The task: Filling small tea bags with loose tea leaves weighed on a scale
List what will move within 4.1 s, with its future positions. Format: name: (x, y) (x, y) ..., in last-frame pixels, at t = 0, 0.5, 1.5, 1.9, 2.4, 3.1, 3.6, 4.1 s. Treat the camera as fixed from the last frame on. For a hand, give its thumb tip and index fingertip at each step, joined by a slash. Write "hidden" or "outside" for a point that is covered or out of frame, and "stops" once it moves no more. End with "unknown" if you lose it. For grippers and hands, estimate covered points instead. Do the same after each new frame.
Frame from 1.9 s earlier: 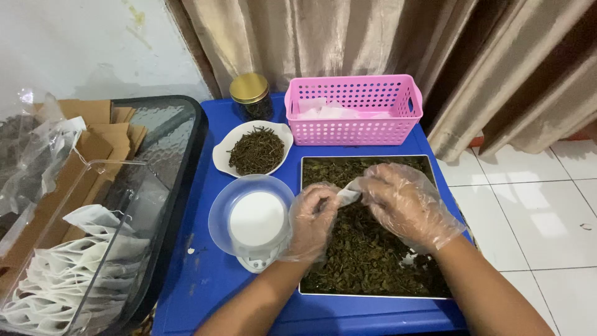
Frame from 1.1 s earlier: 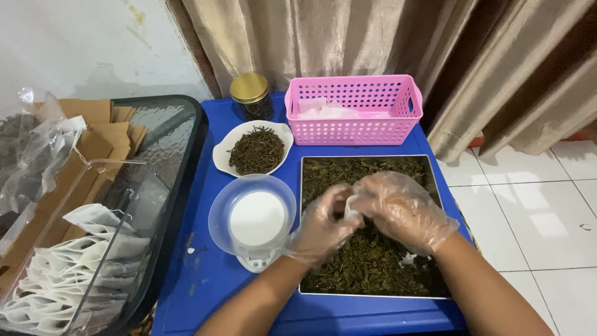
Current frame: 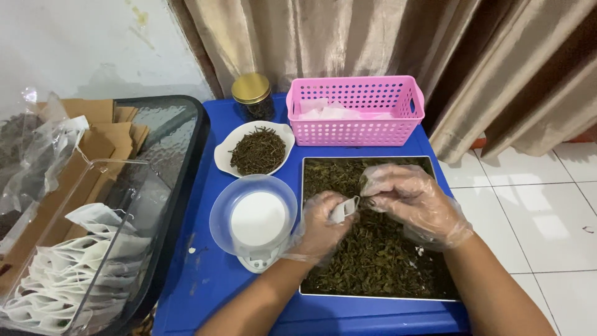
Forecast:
small white tea bag: (343, 210) (341, 213) (342, 218) (341, 213) (348, 218) (342, 211) (349, 222) (343, 219)
left hand: (353, 215)/(346, 205) (356, 215)/(352, 209) (358, 224)/(352, 215) (358, 217)/(356, 213) (361, 223)/(361, 224) (350, 215)/(352, 200) (364, 224)/(359, 228) (356, 225)/(351, 226)
right hand: (379, 202)/(367, 195) (369, 205)/(355, 195) (361, 218)/(353, 216) (359, 208)/(354, 206) (367, 207)/(355, 202) (363, 271)/(352, 259) (361, 203)/(359, 194) (359, 208)/(351, 198)

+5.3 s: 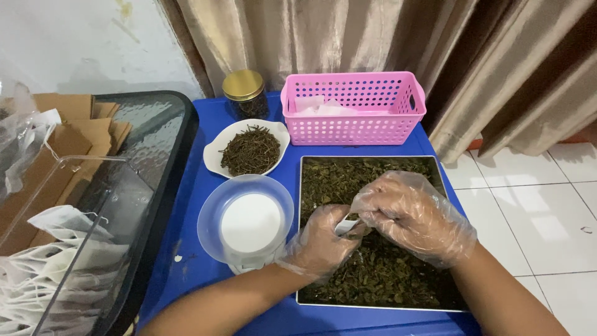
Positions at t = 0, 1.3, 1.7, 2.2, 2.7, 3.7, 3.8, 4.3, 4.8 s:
small white tea bag: (346, 226) (347, 227) (345, 228) (346, 222) (354, 210) (352, 204) (352, 201) (346, 205) (354, 210)
left hand: (364, 225)/(356, 230) (365, 225)/(363, 217) (363, 229)/(361, 224) (367, 230)/(364, 213) (345, 207)/(347, 208) (342, 206)/(345, 206) (347, 209)/(349, 203) (351, 213)/(351, 188) (362, 217)/(364, 205)
right hand: (363, 212)/(356, 214) (358, 218)/(355, 209) (353, 225)/(350, 214) (352, 239)/(344, 216) (368, 208)/(355, 191) (358, 222)/(354, 206) (362, 200)/(363, 208) (362, 209)/(356, 191) (362, 210)/(366, 215)

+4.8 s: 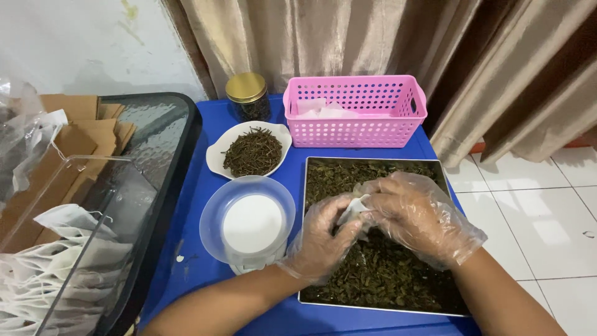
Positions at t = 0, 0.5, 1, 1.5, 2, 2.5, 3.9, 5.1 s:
small white tea bag: (354, 211) (372, 189) (301, 210) (247, 227) (247, 227) (247, 227) (249, 226) (371, 235)
left hand: (362, 217)/(365, 205) (378, 269)/(392, 256) (378, 257)/(374, 266) (375, 261)/(381, 252) (364, 266)/(362, 263) (341, 300)/(346, 288) (329, 209)/(324, 195) (388, 265)/(367, 216)
right hand: (363, 210)/(366, 216) (377, 187)/(377, 185) (300, 219)/(295, 210) (295, 200)/(297, 187) (352, 247)/(359, 246) (358, 247)/(358, 243) (272, 236)/(266, 215) (387, 226)/(377, 219)

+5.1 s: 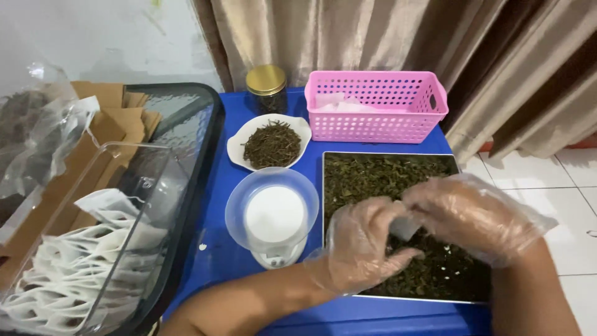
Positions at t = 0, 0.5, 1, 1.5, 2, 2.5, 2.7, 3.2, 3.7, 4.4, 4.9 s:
small white tea bag: (403, 224) (389, 218) (390, 207) (376, 200) (380, 205) (385, 208) stops
pinch of dried tea leaves: hidden hidden hidden hidden hidden (422, 186) (421, 192) (413, 200) (410, 200) (403, 200) (405, 200)
left hand: (421, 253)/(400, 206) (389, 231)/(393, 185) (396, 221)/(396, 186) (385, 207)/(387, 188) (391, 215)/(382, 196) (386, 218)/(385, 203) (388, 220)/(387, 204) (389, 220)/(388, 204) (389, 221)/(391, 204) (389, 221)/(391, 203) (386, 222)/(388, 200)
right hand: (417, 216)/(406, 209) (413, 220)/(392, 206) (399, 222)/(395, 207) (402, 215)/(401, 214) (388, 221)/(383, 215) (422, 197)/(413, 179) (418, 206)/(413, 185) (416, 212)/(409, 195) (418, 200)/(410, 197) (411, 204)/(404, 197) (411, 204)/(414, 201)

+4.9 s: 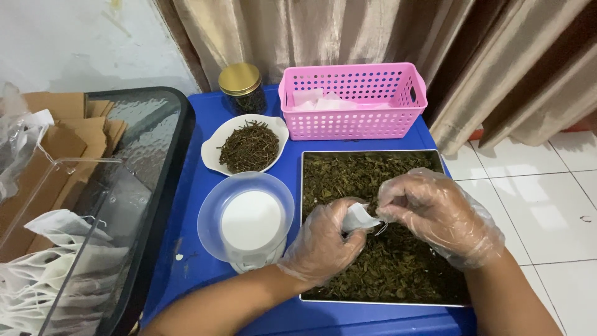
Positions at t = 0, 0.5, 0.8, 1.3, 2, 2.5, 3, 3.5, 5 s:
small white tea bag: (358, 218) (358, 216) (357, 215) (363, 203) (363, 208) (371, 208) (388, 182) (363, 216) (270, 210)
left hand: (359, 229)/(361, 205) (361, 227)/(363, 206) (362, 228)/(361, 207) (362, 220)/(366, 213) (361, 223)/(362, 200) (369, 224)/(363, 232) (374, 255)/(374, 251) (366, 227)/(366, 206) (355, 224)/(351, 222)
right hand: (378, 212)/(382, 208) (382, 204)/(378, 200) (371, 229)/(362, 207) (378, 203)/(371, 189) (382, 204)/(374, 193) (378, 207)/(371, 194) (390, 191)/(391, 184) (380, 223)/(372, 209) (272, 220)/(263, 205)

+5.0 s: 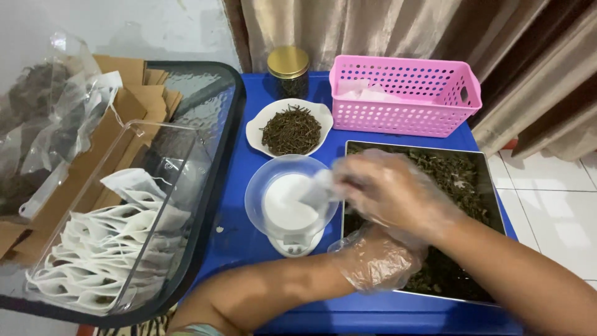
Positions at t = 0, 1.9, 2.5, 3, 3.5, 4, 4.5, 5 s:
small white tea bag: (317, 190) (268, 190) (268, 190) (268, 190) (268, 190) (268, 190) (268, 193) (221, 140)
left hand: (393, 214)/(390, 212) (382, 202)/(397, 199) (404, 230)/(402, 224) (403, 231)/(406, 229) (410, 251)/(393, 251) outside/(104, 287) (159, 178)/(130, 212) (125, 222)/(120, 212)
right hand: (339, 196)/(332, 181) (385, 204)/(382, 192) (387, 205)/(386, 189) (388, 214)/(384, 205) (373, 206)/(372, 190) (267, 192)/(294, 184) (274, 200)/(284, 196) (199, 141)/(215, 147)

